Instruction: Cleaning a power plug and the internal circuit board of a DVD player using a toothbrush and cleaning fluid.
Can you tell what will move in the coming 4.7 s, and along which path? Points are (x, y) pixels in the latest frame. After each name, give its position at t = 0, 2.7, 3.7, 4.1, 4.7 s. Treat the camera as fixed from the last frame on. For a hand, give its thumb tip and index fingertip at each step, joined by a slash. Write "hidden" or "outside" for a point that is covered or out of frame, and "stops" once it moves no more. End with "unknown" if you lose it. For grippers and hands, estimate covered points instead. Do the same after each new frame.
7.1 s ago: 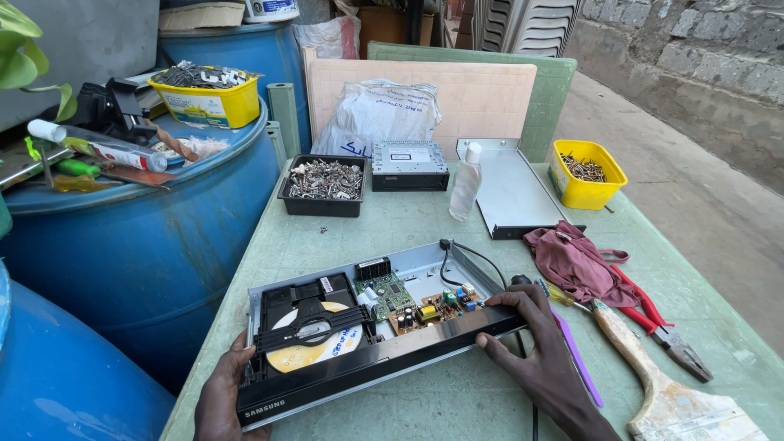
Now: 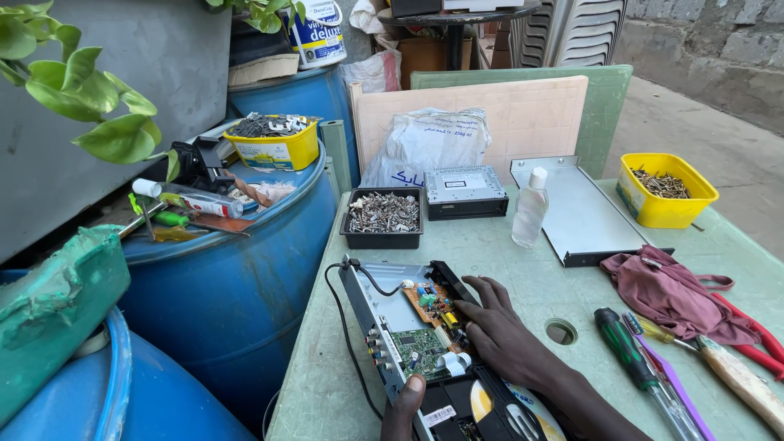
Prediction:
open Samsung DVD player: (441, 355) (449, 353) (480, 377) (473, 371) (479, 371)
left hand: (406, 377)/(403, 381) (449, 416)/(427, 384) (503, 426)/(520, 439) unknown
right hand: (469, 323)/(451, 301) (468, 306)/(468, 293) (522, 313)/(498, 296) (520, 310)/(498, 293) (508, 314)/(497, 295)

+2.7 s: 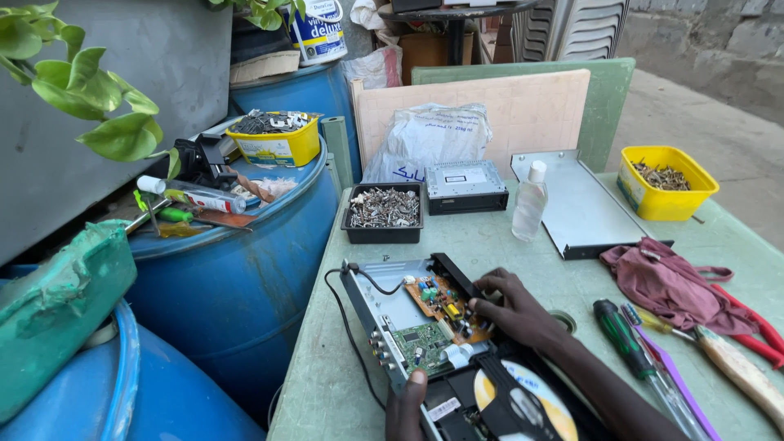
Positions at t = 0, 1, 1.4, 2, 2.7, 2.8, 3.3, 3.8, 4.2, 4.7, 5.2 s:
open Samsung DVD player: (451, 349) (482, 373) (475, 367) (481, 367) stops
left hand: (452, 411)/(429, 380) (505, 421)/(522, 434) unknown
right hand: (470, 302)/(470, 290) (524, 310)/(500, 293) (522, 307)/(499, 290) (510, 310)/(499, 292) (513, 308)/(501, 294) (514, 307)/(500, 294) stops

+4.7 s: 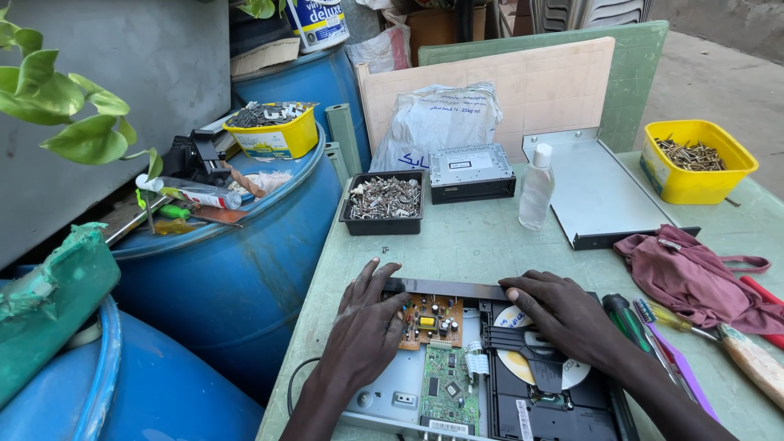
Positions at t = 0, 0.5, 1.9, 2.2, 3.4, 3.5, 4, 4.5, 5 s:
thin clear-handled screwdriver: (663, 355) (663, 355) (663, 355) (663, 355) (663, 355) (663, 355) (684, 411) (518, 343) (466, 268)
right hand: (512, 292)/(497, 283) (513, 291)/(498, 282) (514, 291)/(499, 283) (513, 289)/(498, 282) (691, 361)/(697, 347) (679, 369)/(701, 363) (674, 407)/(697, 414) (547, 332)/(527, 330) (479, 265)/(482, 259)

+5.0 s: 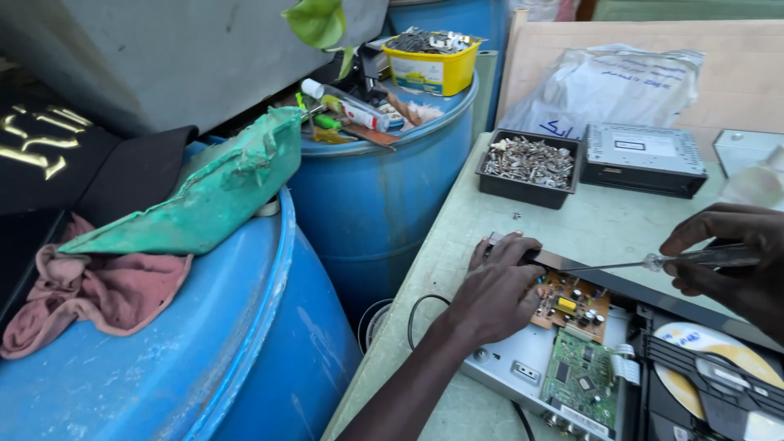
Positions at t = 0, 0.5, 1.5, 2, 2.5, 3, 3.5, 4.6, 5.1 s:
thin clear-handled screwdriver: (655, 262) (632, 263) (617, 272) (623, 266) (620, 263) (602, 267) (598, 271) (631, 272) (638, 270)
left hand: (539, 291)/(544, 278) (542, 292)/(546, 276) (540, 293)/(545, 280) (536, 293)/(542, 277) (544, 294)/(529, 272) (544, 294)/(525, 269) (545, 295)/(527, 268) (495, 264)/(506, 262) (491, 281)/(520, 263)
right hand: (663, 264)/(667, 258) (636, 267)/(639, 262) (624, 267)/(618, 278) (629, 266)/(629, 275) (626, 266)/(623, 272) (613, 271)/(601, 273) (608, 275)/(598, 276) (639, 271)/(631, 283) (649, 269)/(641, 277)

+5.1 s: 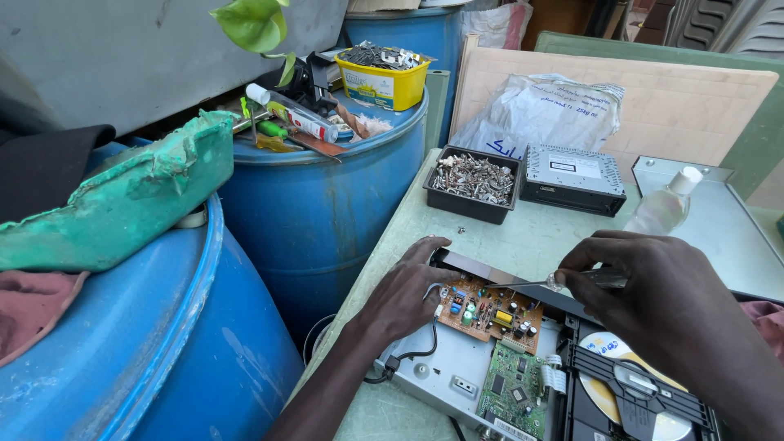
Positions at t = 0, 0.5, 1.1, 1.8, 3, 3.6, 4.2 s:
thin clear-handled screwdriver: (556, 282) (534, 280) (522, 284) (527, 283) (551, 286) (544, 289) (542, 288)
left hand: (432, 293)/(460, 275) (419, 296)/(465, 282) (422, 299)/(466, 284) (422, 300)/(465, 282) (416, 299)/(476, 287) stops
right hand: (568, 280)/(562, 288) (539, 277)/(536, 286) (529, 283)/(526, 293) (533, 284)/(529, 294) (562, 284)/(551, 290) (551, 287)/(545, 295) (548, 285)/(545, 295)

